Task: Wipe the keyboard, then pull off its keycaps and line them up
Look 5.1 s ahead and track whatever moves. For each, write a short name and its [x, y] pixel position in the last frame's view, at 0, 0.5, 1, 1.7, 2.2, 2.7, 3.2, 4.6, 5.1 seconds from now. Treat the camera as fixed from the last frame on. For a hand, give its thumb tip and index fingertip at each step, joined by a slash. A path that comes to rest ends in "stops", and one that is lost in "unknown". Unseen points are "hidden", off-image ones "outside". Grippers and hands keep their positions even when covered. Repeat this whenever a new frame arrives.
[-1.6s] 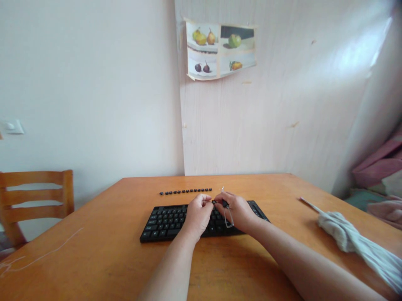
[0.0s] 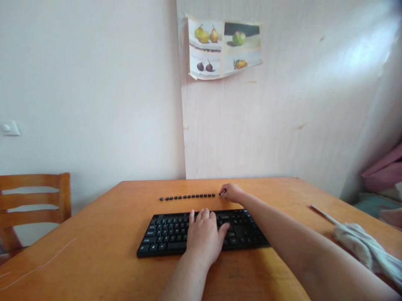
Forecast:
wire keycap puller: [225, 191] [224, 191] [225, 190] [223, 191] [228, 183] [241, 189] [242, 198] [250, 194] [242, 196]
black keycap: hidden hidden hidden hidden hidden hidden hidden [238, 208] [225, 210]
left hand: [227, 224]/[217, 218] [227, 223]/[217, 217] [227, 223]/[216, 218] [227, 224]/[217, 219] [227, 224]/[217, 219] [227, 223]/[217, 221] [226, 224]/[217, 219] [227, 225]/[218, 222] [225, 215]/[221, 205]
right hand: [223, 196]/[221, 195] [221, 196]/[220, 195] [222, 195]/[221, 191] [221, 196]/[219, 195] [223, 186]/[222, 188] [232, 195]/[235, 196] [233, 198]/[240, 205] [241, 194]/[245, 204] [232, 195]/[236, 205]

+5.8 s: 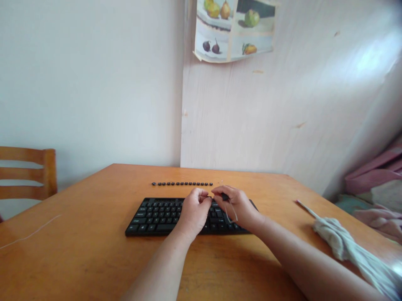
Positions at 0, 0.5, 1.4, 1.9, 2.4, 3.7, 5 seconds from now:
wire keycap puller: [225, 197] [229, 192] [222, 181] [221, 181] [235, 179] [237, 189] [228, 190]
black keycap: [210, 197] [216, 191] [216, 184] stops
left hand: [210, 198]/[208, 195] [211, 201]/[209, 194] [216, 210]/[208, 206] [216, 210]/[208, 206] [217, 209]/[208, 208] [216, 211]/[208, 208] [210, 196]/[207, 190]
right hand: [216, 197]/[213, 196] [220, 193]/[218, 194] [218, 186]/[217, 185] [218, 185]/[217, 183] [227, 183]/[228, 185] [232, 192]/[235, 198] [217, 190]/[214, 188]

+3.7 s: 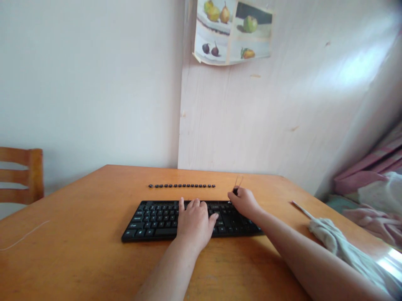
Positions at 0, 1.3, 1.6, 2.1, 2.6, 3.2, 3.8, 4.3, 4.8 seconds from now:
wire keycap puller: [236, 191] [228, 192] [222, 202] [225, 183] [224, 183] [224, 183] [259, 169] [256, 189] [274, 193]
black keycap: hidden [209, 198] [210, 199] [218, 184] stops
left hand: [216, 214]/[207, 211] [210, 199]/[207, 192] [211, 200]/[207, 191] [202, 194]/[202, 201] [195, 189]/[196, 198] [194, 187]/[194, 197] [190, 184]/[194, 196] [186, 181]/[190, 194] [168, 176]/[172, 182]
right hand: [231, 195]/[234, 200] [217, 192]/[214, 190] [215, 203]/[211, 200] [222, 186]/[220, 186] [221, 188]/[219, 187] [221, 187]/[219, 185] [248, 164]/[246, 169] [248, 185]/[249, 190] [262, 182]/[261, 188]

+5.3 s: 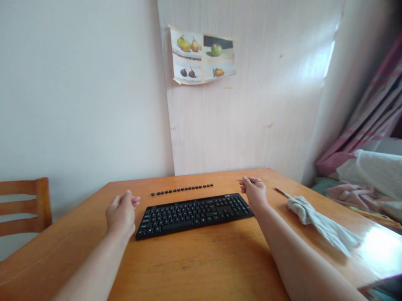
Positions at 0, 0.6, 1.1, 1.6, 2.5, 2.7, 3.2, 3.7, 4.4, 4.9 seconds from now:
wire keycap puller: [252, 181] [249, 185] [217, 187] [162, 195] [151, 201] [151, 202] [150, 206] [156, 200] [161, 194] [156, 194]
left hand: [132, 192]/[134, 197] [131, 200]/[137, 206] [131, 199]/[139, 206] [131, 200]/[141, 207] [134, 200]/[144, 208] [134, 200]/[145, 208] [135, 201]/[144, 208] [138, 202]/[145, 207] [142, 204]/[147, 207] [147, 204]/[147, 203]
right hand: [243, 177]/[246, 180] [240, 179]/[241, 186] [207, 187]/[212, 190] [153, 197]/[160, 201] [145, 203]/[150, 205] [146, 204]/[150, 206] [145, 208]/[148, 210] [150, 204]/[153, 209] [152, 196]/[156, 202] [146, 195]/[151, 197]

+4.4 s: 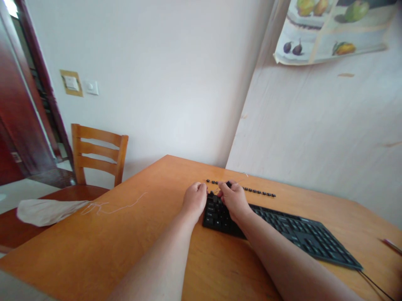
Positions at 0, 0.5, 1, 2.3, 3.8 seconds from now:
wire keycap puller: [229, 184] [227, 183] [219, 188] [211, 182] [211, 178]
black keycap: [211, 194] [211, 188] [209, 186] stops
left hand: [204, 186]/[208, 191] [213, 189]/[211, 187] [211, 187]/[209, 184] [196, 184]/[197, 185] [197, 185]/[197, 185]
right hand: [220, 182]/[222, 190] [218, 180]/[218, 183] [213, 191]/[211, 185] [210, 185]/[209, 185] [209, 185]/[207, 183]

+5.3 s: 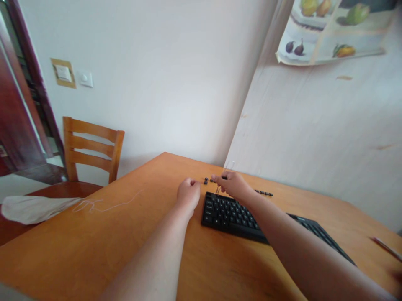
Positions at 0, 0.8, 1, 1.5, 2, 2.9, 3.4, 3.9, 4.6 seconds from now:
wire keycap puller: [224, 176] [216, 187] [221, 188] [233, 181] [231, 182] [224, 184] [218, 181] [216, 183] [232, 177]
black keycap: hidden hidden hidden [217, 193] [214, 187] [214, 181] [214, 182] stops
left hand: [199, 185]/[200, 187] [202, 187]/[203, 190] [204, 190]/[205, 192] [205, 198]/[208, 197] [215, 189]/[215, 187] [204, 182]/[201, 178] [198, 184]/[198, 183] [198, 184]/[199, 184] [201, 187]/[202, 187]
right hand: [212, 176]/[219, 186] [209, 187]/[215, 195] [212, 187]/[217, 195] [223, 181]/[225, 189] [222, 177]/[222, 185] [218, 185]/[217, 182] [217, 184]/[216, 184] [214, 185]/[213, 184] [223, 182]/[225, 185]

